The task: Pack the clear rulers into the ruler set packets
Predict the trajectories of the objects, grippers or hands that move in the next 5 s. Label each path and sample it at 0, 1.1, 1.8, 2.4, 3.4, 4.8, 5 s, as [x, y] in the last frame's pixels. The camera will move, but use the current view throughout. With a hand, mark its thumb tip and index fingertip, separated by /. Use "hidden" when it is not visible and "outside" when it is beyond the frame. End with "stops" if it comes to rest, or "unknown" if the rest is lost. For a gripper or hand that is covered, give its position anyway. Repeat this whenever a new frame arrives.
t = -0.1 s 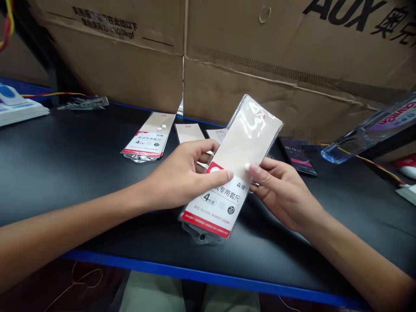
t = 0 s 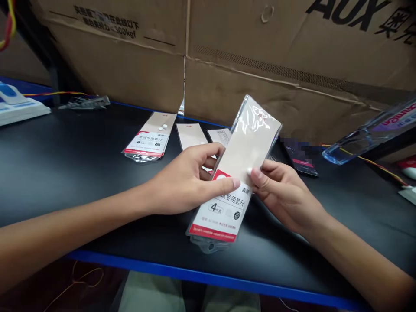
red and white ruler set packet: [235, 172] [226, 153] [236, 154] stops
red and white ruler set packet: [192, 137] [192, 137] [197, 147] [189, 168] [184, 162] [196, 183] [192, 177]
clear stencil ruler: hidden [255, 143] [255, 143] [261, 149] [239, 151] [232, 178] [226, 173]
left hand: [245, 190]/[243, 169] [225, 176]/[218, 185] [209, 170]/[207, 164] [208, 166]/[188, 163] [207, 169]/[207, 159] [219, 169]/[216, 161] [216, 176]/[212, 156]
right hand: [248, 168]/[236, 160] [248, 167]/[253, 154] [244, 180]/[239, 171] [268, 162]/[268, 153] [253, 163]/[258, 161] [229, 216]/[237, 186] [226, 207]/[228, 183]

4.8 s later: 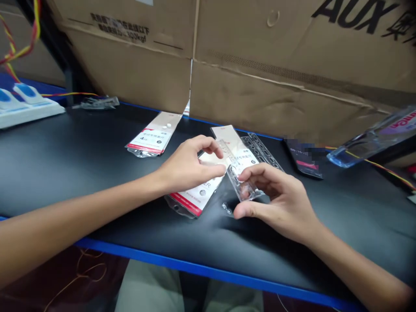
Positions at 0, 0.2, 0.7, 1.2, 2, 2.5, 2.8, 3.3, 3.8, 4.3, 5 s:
red and white ruler set packet: [200, 180] [196, 175] [197, 167] [201, 172] [208, 172] [214, 173] [224, 184] [258, 159] [248, 150] [251, 149] [242, 153]
clear stencil ruler: [235, 176] [230, 171] [227, 168] [216, 168] [213, 154] [220, 148] [230, 156] [260, 144] [249, 135] [248, 138] [239, 142]
clear stencil ruler: [261, 151] [261, 151] [261, 151] [261, 151] [261, 151] [261, 151] [261, 151] hidden hidden hidden [272, 160]
left hand: [223, 167]/[220, 160] [220, 175]/[216, 155] [212, 171]/[215, 149] [218, 170]/[219, 154] [215, 154]/[210, 150] [227, 158]/[231, 151] [241, 173]/[242, 160] [244, 207]/[238, 204] [243, 179]/[231, 187] [223, 167]/[217, 169] [170, 134]/[169, 133]
right hand: [232, 213]/[240, 184] [230, 204]/[231, 182] [229, 198]/[228, 178] [226, 202]/[226, 180] [228, 194]/[217, 177] [260, 160]/[255, 149] [246, 172]/[234, 167] [265, 153]/[260, 153] [251, 168]/[248, 148] [259, 159]/[259, 141] [274, 162]/[274, 156]

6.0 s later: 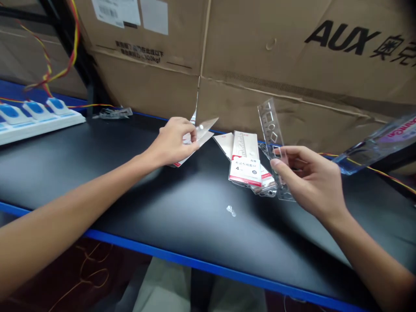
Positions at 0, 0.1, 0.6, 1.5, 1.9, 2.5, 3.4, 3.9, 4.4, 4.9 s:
red and white ruler set packet: [193, 141] [202, 135] [228, 167] [215, 154] [211, 151] [231, 162] [236, 171] [245, 163] [251, 166] [250, 172]
clear stencil ruler: [276, 149] [272, 153] [259, 170] [247, 179] [251, 191] [245, 173] [236, 171] [245, 148] [251, 148] [243, 156]
left hand: [196, 144]/[194, 144] [201, 142]/[201, 141] [228, 186]/[235, 191] [220, 164]/[218, 158] [217, 156]/[213, 154] [231, 175]/[231, 168] [242, 183]/[240, 178] [242, 184]/[242, 172] [249, 199]/[246, 184] [236, 180]/[234, 170]
right hand: [272, 162]/[273, 156] [268, 166]/[269, 156] [254, 181]/[247, 162] [249, 192]/[241, 166] [255, 201]/[238, 173] [250, 179]/[249, 170] [236, 198]/[229, 180] [262, 171]/[259, 183] [265, 169]/[258, 168] [267, 158]/[257, 156]

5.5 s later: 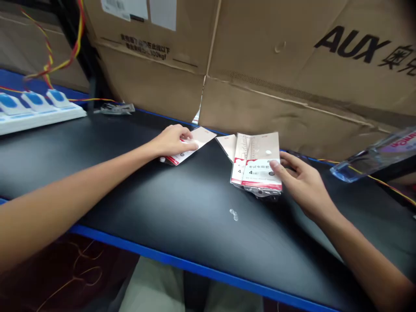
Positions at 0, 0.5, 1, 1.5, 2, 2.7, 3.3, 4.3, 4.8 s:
red and white ruler set packet: [187, 145] [191, 140] [196, 151] [194, 163] [195, 171] [196, 164] [198, 167] stops
clear stencil ruler: [281, 163] [281, 163] [281, 163] [276, 162] [290, 176] [249, 193] [253, 192] [253, 194] [257, 194]
left hand: [199, 146]/[193, 140] [193, 146]/[201, 143] [211, 146]/[212, 141] [217, 143]/[212, 145] [215, 163]/[214, 153] [216, 174]/[207, 152] [213, 172]/[212, 150] [211, 171]/[212, 150] [213, 163]/[212, 149]

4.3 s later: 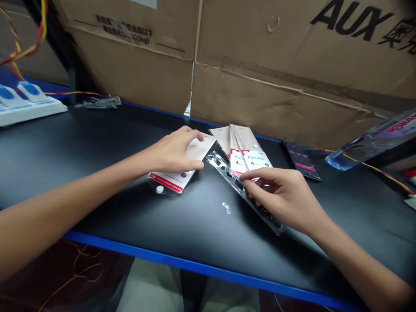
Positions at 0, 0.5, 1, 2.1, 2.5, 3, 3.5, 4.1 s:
red and white ruler set packet: [184, 162] [185, 161] [192, 160] [201, 162] [200, 163] [198, 166] [198, 175] [204, 179]
clear stencil ruler: [244, 186] [247, 186] [245, 185] [243, 192] [241, 187] [229, 197] [226, 175] [215, 176]
left hand: [202, 165]/[204, 143] [204, 157]/[204, 143] [206, 173]/[204, 148] [213, 182]/[217, 155] [208, 178]/[216, 155] [211, 168]/[215, 151] [217, 170]/[220, 154] [224, 174]/[223, 157]
right hand: [246, 184]/[240, 182] [250, 179]/[245, 176] [248, 185]/[241, 183] [243, 185]/[237, 183] [244, 185]/[237, 183] [245, 232]/[226, 184] [231, 209]/[233, 190] [227, 213]/[214, 192]

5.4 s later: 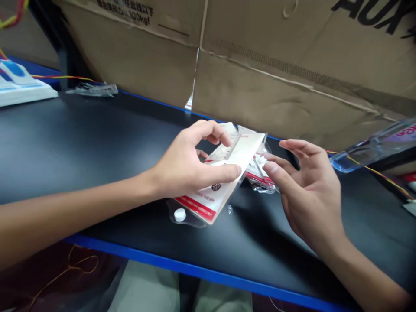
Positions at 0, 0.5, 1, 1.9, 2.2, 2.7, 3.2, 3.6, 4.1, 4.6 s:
red and white ruler set packet: [222, 173] [230, 172] [239, 173] [225, 190] [215, 195] [203, 205] [205, 220] [207, 218] [204, 204] [201, 194]
clear stencil ruler: [224, 156] [236, 146] [246, 146] [236, 157] [228, 161] [216, 165] [218, 166] [219, 165] hidden hidden
left hand: [239, 169]/[230, 149] [240, 189]/[240, 166] [245, 202]/[249, 182] [246, 193]/[252, 187] [241, 192]/[241, 196] [232, 197]/[238, 205] [238, 202]/[246, 212] [239, 202]/[241, 211] [242, 189]/[247, 195] [232, 178]/[239, 180]
right hand: [268, 163]/[282, 147] [252, 176]/[248, 174] [254, 182]/[249, 187] [249, 185]/[246, 198] [241, 189]/[239, 199] [236, 202]/[240, 217] [243, 209]/[250, 222] [236, 205]/[246, 219] [242, 193]/[240, 204] [235, 193]/[235, 204]

